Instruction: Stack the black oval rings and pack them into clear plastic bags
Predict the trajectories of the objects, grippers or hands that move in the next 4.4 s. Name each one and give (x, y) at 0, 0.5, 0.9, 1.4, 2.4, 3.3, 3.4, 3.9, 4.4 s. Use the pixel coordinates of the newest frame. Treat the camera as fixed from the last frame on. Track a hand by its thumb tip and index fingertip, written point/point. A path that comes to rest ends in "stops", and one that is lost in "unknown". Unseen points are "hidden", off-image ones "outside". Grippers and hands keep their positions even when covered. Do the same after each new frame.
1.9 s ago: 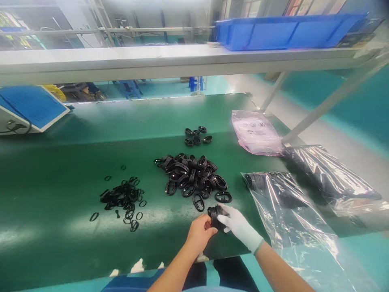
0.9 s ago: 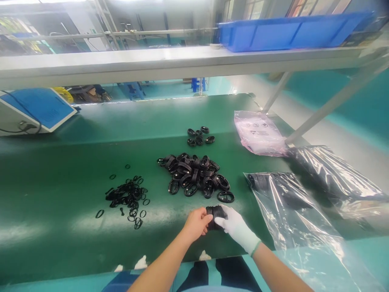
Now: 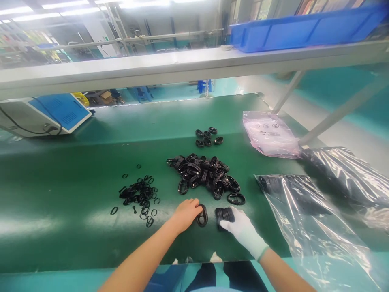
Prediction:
stack of black oval rings: (225, 217) (223, 218) (220, 218) (219, 219) (220, 219) (217, 218) (216, 218) (216, 218) (213, 216)
black oval ring: (202, 215) (212, 220) (212, 220) hidden hidden hidden hidden hidden hidden
black oval ring: (183, 187) (183, 187) (183, 187) (183, 189) (192, 206) (208, 221) (208, 221) hidden hidden
left hand: (195, 211)/(200, 211) (214, 236)/(212, 206) (217, 238)/(214, 208) (190, 195)/(181, 188) (195, 215)/(182, 199) (211, 239)/(209, 207) (212, 239)/(209, 208) (211, 238)/(210, 208) (209, 233)/(209, 208)
right hand: (224, 223)/(227, 212) (224, 222)/(226, 213) (220, 221)/(229, 209) (219, 222)/(227, 211) (219, 222)/(229, 210) (215, 222)/(232, 206) (217, 222)/(231, 207) (214, 222)/(232, 206) (211, 218)/(234, 208)

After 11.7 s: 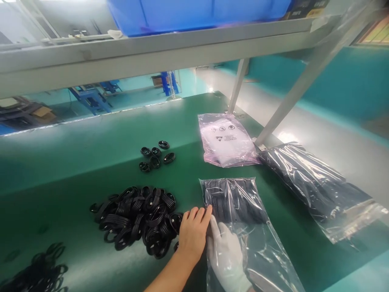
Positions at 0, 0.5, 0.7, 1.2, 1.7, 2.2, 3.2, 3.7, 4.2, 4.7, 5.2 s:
stack of black oval rings: (218, 213) (215, 214) (216, 212) (216, 210) (224, 208) (222, 204) (229, 205) stops
clear plastic bag: (243, 234) (245, 234) (246, 234) (245, 235) (244, 234) (244, 230) (247, 234) (252, 235) (254, 245) (260, 233) (263, 240)
black oval ring: (185, 252) (185, 252) (185, 252) (185, 252) (185, 252) (185, 252) (185, 252) (185, 252) (185, 252) (191, 253) (181, 261)
left hand: (200, 221)/(211, 208) (209, 210)/(208, 210) (210, 210)/(208, 211) (212, 202)/(207, 207) (215, 198)/(206, 200) (216, 196)/(207, 200) (216, 207)/(210, 201) (219, 202)/(211, 203) (224, 222)/(218, 215) (196, 274)/(196, 262) (171, 283)/(177, 279)
right hand: (215, 236)/(211, 216) (219, 234)/(218, 212) (219, 233)/(218, 210) (219, 232)/(218, 208) (224, 229)/(230, 207) (221, 221)/(225, 200) unknown

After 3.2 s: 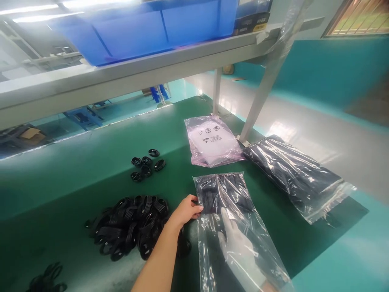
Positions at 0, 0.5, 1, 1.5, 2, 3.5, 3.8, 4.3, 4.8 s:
stack of black oval rings: hidden hidden hidden hidden hidden (172, 291) outside (174, 288) outside
clear plastic bag: (234, 229) (240, 229) (241, 237) (247, 226) (250, 232) stops
black oval ring: (175, 254) (175, 254) (175, 254) (183, 255) (175, 264) (175, 287) hidden hidden hidden
black oval ring: hidden hidden hidden hidden hidden (146, 271) outside outside outside
left hand: (204, 208)/(200, 202) (208, 202)/(201, 204) (212, 220)/(208, 215) (186, 272)/(187, 262) (165, 285)/(171, 280) (138, 282)/(145, 271) outside outside/(132, 288) outside/(166, 281)

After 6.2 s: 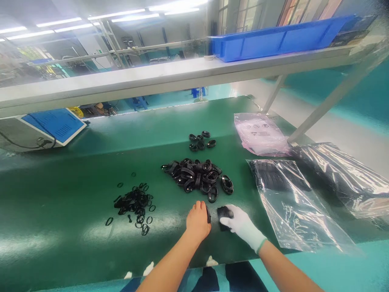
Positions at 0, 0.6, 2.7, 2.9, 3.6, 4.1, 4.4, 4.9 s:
stack of black oval rings: (224, 217) (221, 216) (217, 218) (216, 217) stops
black oval ring: (207, 215) (215, 217) hidden hidden hidden hidden hidden hidden
black oval ring: hidden hidden (220, 198) (220, 198) (199, 213) (205, 219) hidden hidden
left hand: (209, 226)/(205, 203) (220, 232)/(216, 206) (210, 237)/(210, 210) (209, 238)/(209, 210) (202, 209)/(200, 209) (205, 218)/(203, 215) (209, 238)/(208, 207) (212, 240)/(209, 208)
right hand: (223, 219)/(225, 207) (222, 220)/(222, 210) (218, 221)/(223, 209) (216, 223)/(223, 208) (215, 223)/(224, 210) (212, 222)/(227, 206) (214, 221)/(225, 208) (216, 219)/(226, 208)

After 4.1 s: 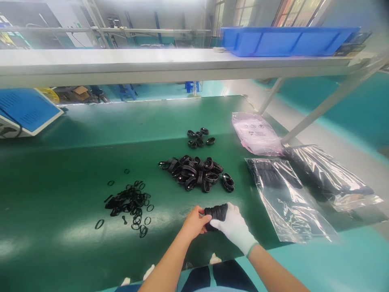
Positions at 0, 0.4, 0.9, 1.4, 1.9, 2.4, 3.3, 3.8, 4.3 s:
stack of black oval rings: (216, 215) (217, 217) (217, 216) (212, 213) (211, 208) (255, 228) (291, 199) (293, 190) (295, 182)
clear plastic bag: (284, 200) (284, 200) (284, 200) (284, 200) (284, 200) (284, 200) (294, 187) (294, 186) (286, 189)
left hand: (208, 217)/(205, 214) (214, 237)/(211, 206) (216, 238)/(212, 207) (207, 231)/(209, 205) (200, 222)/(207, 204) (237, 207)/(233, 195) (291, 212)/(297, 211) (298, 216)/(305, 218) (285, 184)/(299, 185)
right hand: (215, 221)/(228, 204) (218, 219)/(227, 206) (219, 217)/(227, 206) (210, 220)/(228, 201) (208, 221)/(226, 200) (250, 241)/(267, 220) (289, 208)/(303, 191) unknown

